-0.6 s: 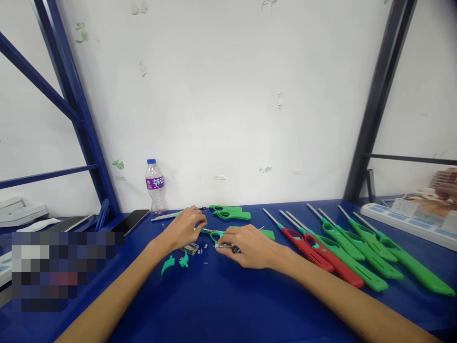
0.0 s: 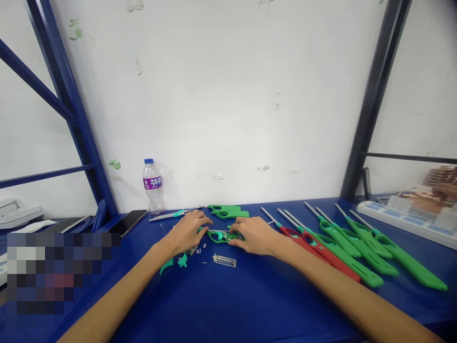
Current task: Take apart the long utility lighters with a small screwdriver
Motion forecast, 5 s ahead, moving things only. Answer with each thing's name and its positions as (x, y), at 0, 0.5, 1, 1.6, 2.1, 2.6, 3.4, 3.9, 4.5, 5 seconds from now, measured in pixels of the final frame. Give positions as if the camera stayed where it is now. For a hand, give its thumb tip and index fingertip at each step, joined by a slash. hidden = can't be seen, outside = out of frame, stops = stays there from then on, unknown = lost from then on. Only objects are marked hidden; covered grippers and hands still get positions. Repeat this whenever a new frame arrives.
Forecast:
teal plastic trigger piece: (221, 236) (221, 236) (221, 237) (206, 237) (204, 245) stops
metal nozzle tube with wires: hidden (181, 227) (181, 227) hidden hidden (200, 228) (182, 212) (174, 224) (169, 223) (169, 223)
left hand: (208, 227)/(213, 227) (214, 232)/(217, 233) (214, 230)/(216, 235) (201, 227)/(202, 231) (205, 229)/(210, 227) (206, 226)/(210, 231) (185, 210)/(190, 213) (188, 226)/(185, 221) (190, 223)/(189, 216) (189, 213)/(194, 215)
right hand: (229, 242)/(232, 234) (229, 243)/(230, 236) (229, 243)/(230, 237) (229, 243)/(230, 237) (229, 244)/(230, 237) (230, 243)/(231, 239) (231, 244)/(231, 238) (230, 244)/(231, 238) (241, 218)/(243, 217) (260, 231)/(254, 224)

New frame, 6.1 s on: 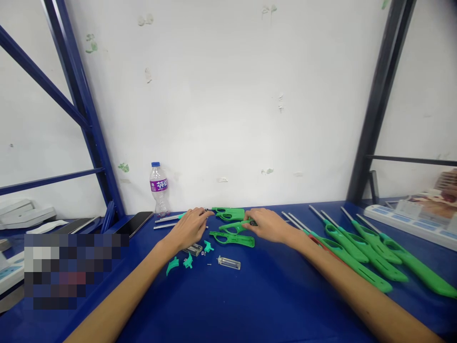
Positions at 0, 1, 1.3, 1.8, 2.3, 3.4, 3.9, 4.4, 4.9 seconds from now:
red utility lighter: (302, 243) (302, 243) (302, 243) (302, 243) (302, 243) (302, 243) (292, 242) (281, 241) (268, 240)
small screwdriver: hidden hidden hidden hidden (240, 254) (234, 264) hidden hidden hidden
clear fuel tank: (229, 263) (229, 263) (229, 263) (229, 263) (229, 250) (211, 251) stops
green lighter casing half: (233, 239) (232, 240) (233, 240) (235, 232) (239, 232) stops
green lighter casing half: (239, 227) (232, 234) (233, 236) (235, 228) (239, 229) stops
left hand: (205, 222)/(214, 216) (213, 232)/(216, 231) (212, 233)/(217, 233) (214, 227)/(216, 229) (210, 226)/(212, 229) (216, 229)/(214, 236) (220, 230)/(218, 237) (216, 225)/(220, 227) (227, 228)/(235, 221)
right hand: (244, 225)/(246, 225) (236, 243)/(241, 233) (237, 245)/(241, 234) (239, 237)/(244, 232) (225, 262)/(241, 269) (231, 266)/(207, 255) (253, 216)/(251, 215) unknown

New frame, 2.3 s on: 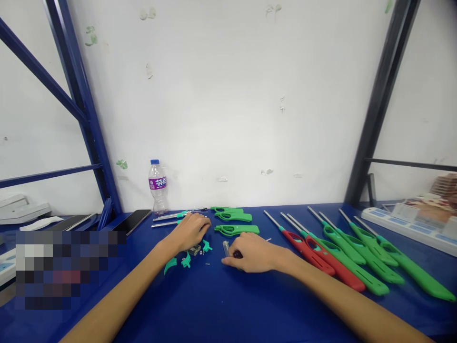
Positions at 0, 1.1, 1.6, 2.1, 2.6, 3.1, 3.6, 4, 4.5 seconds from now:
red utility lighter: (306, 251) (306, 251) (297, 247) (288, 243) (280, 240) (235, 218) (222, 235) (221, 230) (217, 220)
small screwdriver: (239, 253) (233, 264) hidden hidden hidden hidden (246, 234) (272, 217) (249, 215)
clear fuel tank: (227, 250) (210, 250) stops
left hand: (209, 225)/(211, 229) (215, 228)/(213, 235) (219, 229)/(216, 237) (215, 224)/(219, 226) (226, 228)/(234, 221) (210, 219)/(211, 212) (213, 223)/(206, 229) (212, 229)/(205, 228) (205, 221)/(204, 220)
right hand: (224, 262)/(240, 269) (229, 266)/(205, 254) (253, 216)/(250, 215) unknown

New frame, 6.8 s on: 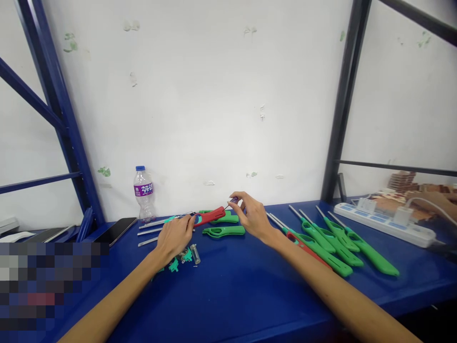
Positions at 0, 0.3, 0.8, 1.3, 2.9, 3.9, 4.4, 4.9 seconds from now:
red utility lighter: (202, 219) (200, 216) (199, 217) (198, 218) hidden (206, 306) stops
small screwdriver: (232, 202) (236, 198) (230, 203) (230, 201) (246, 250) (246, 258) stops
right hand: (231, 203)/(230, 198) (238, 198)/(236, 195) (232, 202)/(228, 202) (234, 201)/(228, 198) (239, 253)/(239, 248) (244, 248)/(241, 243) (248, 244)/(242, 242) (248, 247)/(240, 242)

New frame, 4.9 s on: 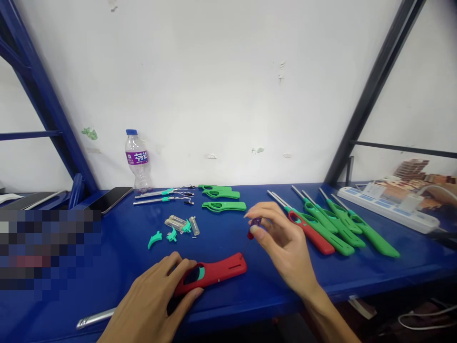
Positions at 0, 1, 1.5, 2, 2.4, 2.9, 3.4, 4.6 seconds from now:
right hand: (256, 224)/(246, 218) (252, 226)/(246, 215) stops

